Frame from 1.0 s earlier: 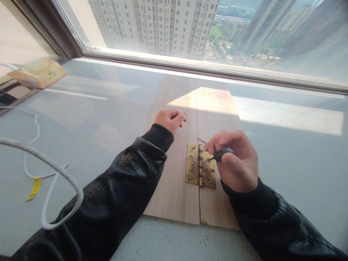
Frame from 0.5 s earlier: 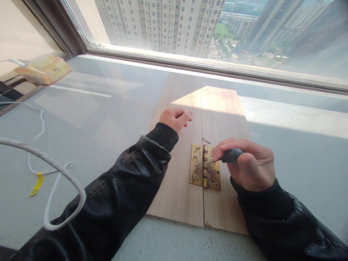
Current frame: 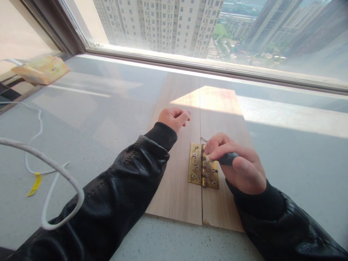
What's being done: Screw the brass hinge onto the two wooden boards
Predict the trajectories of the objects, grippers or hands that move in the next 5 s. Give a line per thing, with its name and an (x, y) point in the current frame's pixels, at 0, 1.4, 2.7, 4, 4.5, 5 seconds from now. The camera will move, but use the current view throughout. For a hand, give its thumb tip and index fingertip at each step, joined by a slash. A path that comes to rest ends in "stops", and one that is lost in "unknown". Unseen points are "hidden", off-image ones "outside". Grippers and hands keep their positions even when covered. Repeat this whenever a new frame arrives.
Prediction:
dark-handled screwdriver: (225, 159) (234, 156) (231, 154) (219, 147) (227, 143) (236, 139)
small metal screw: (209, 160) (212, 162) (212, 160) (203, 139) (217, 141) (225, 137)
right hand: (235, 158)/(213, 159) (259, 149)/(228, 153) (209, 160)/(230, 164) (212, 144)/(205, 141) (219, 142)/(210, 134) (227, 140)/(231, 144)

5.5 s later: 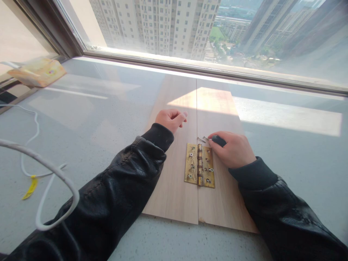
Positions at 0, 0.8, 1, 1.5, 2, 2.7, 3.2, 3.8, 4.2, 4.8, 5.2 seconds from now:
dark-handled screwdriver: (217, 141) (215, 143) (217, 142) (255, 147) (238, 158) (230, 169) (230, 170) (232, 168) (233, 168) (232, 174) (230, 169)
left hand: (186, 113)/(185, 122) (186, 113)/(185, 122) (186, 113)/(185, 122) (186, 113)/(185, 122) (186, 113)/(185, 122) (186, 113)/(185, 122) (186, 113)/(185, 122) (188, 114)/(186, 123) (164, 116)/(163, 126) (156, 123)/(156, 132) (157, 124)/(157, 132)
right hand: (211, 140)/(208, 140) (206, 142)/(205, 144) (206, 141)/(206, 143) (253, 119)/(247, 142) (237, 147)/(236, 163) (246, 165)/(225, 162) (247, 171)/(230, 161) (255, 168)/(228, 162) (260, 162)/(223, 166) (258, 175)/(221, 174) (250, 164)/(229, 160)

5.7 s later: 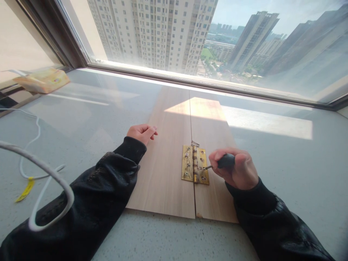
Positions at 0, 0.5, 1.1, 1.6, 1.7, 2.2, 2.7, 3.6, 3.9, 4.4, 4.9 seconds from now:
dark-handled screwdriver: (223, 162) (220, 167) (219, 164) (222, 168) (221, 169) (225, 164) (227, 163) (218, 162) (221, 162) (218, 173) (217, 167)
right hand: (243, 156)/(213, 160) (231, 170)/(214, 162) (236, 158)/(213, 162) (236, 176)/(222, 162) (232, 179)/(222, 162) (215, 163)/(228, 152) (224, 161)/(235, 163) (224, 165)/(213, 159) (230, 162)/(213, 156) (226, 181)/(208, 172) (222, 171)/(212, 163)

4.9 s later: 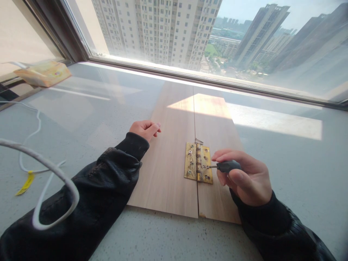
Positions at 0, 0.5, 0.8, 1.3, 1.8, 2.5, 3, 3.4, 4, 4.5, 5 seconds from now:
dark-handled screwdriver: (225, 167) (231, 159) (238, 157) (231, 165) (232, 164) (233, 164) (240, 171) (223, 158) (223, 160) (231, 167) (226, 163)
right hand: (230, 171)/(219, 161) (248, 157)/(219, 156) (259, 150)/(232, 166) (238, 159)/(221, 152) (248, 160)/(227, 164) (250, 155)/(233, 156) (234, 152)/(241, 179) (229, 152)/(218, 151) (228, 150)/(222, 154) (227, 154)/(227, 165) (226, 154)/(219, 158)

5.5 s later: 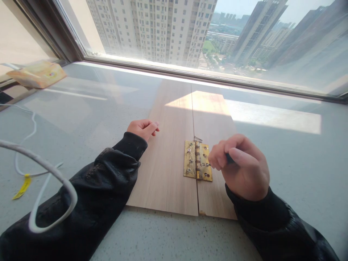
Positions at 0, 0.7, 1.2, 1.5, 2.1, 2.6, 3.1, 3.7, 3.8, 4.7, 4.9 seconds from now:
dark-handled screwdriver: (228, 159) (231, 157) (233, 166) (226, 155) (226, 154) (229, 162) (236, 161) (228, 157) stops
right hand: (230, 147)/(229, 152) (233, 150)/(233, 156) (228, 159)/(227, 169) (236, 153)/(227, 148) (231, 148)/(224, 146) (230, 156)/(229, 159) (235, 154)/(234, 159) (245, 154)/(226, 147) (246, 151)/(226, 148) (247, 156)/(227, 153) (242, 140)/(220, 158)

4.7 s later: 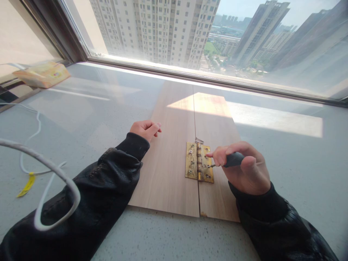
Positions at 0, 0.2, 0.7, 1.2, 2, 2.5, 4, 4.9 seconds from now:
right hand: (250, 158)/(229, 156) (245, 143)/(222, 160) (240, 165)/(228, 152) (257, 141)/(227, 157) (253, 150)/(225, 151) (257, 152)/(221, 164) (265, 160)/(226, 161) (265, 149)/(224, 172)

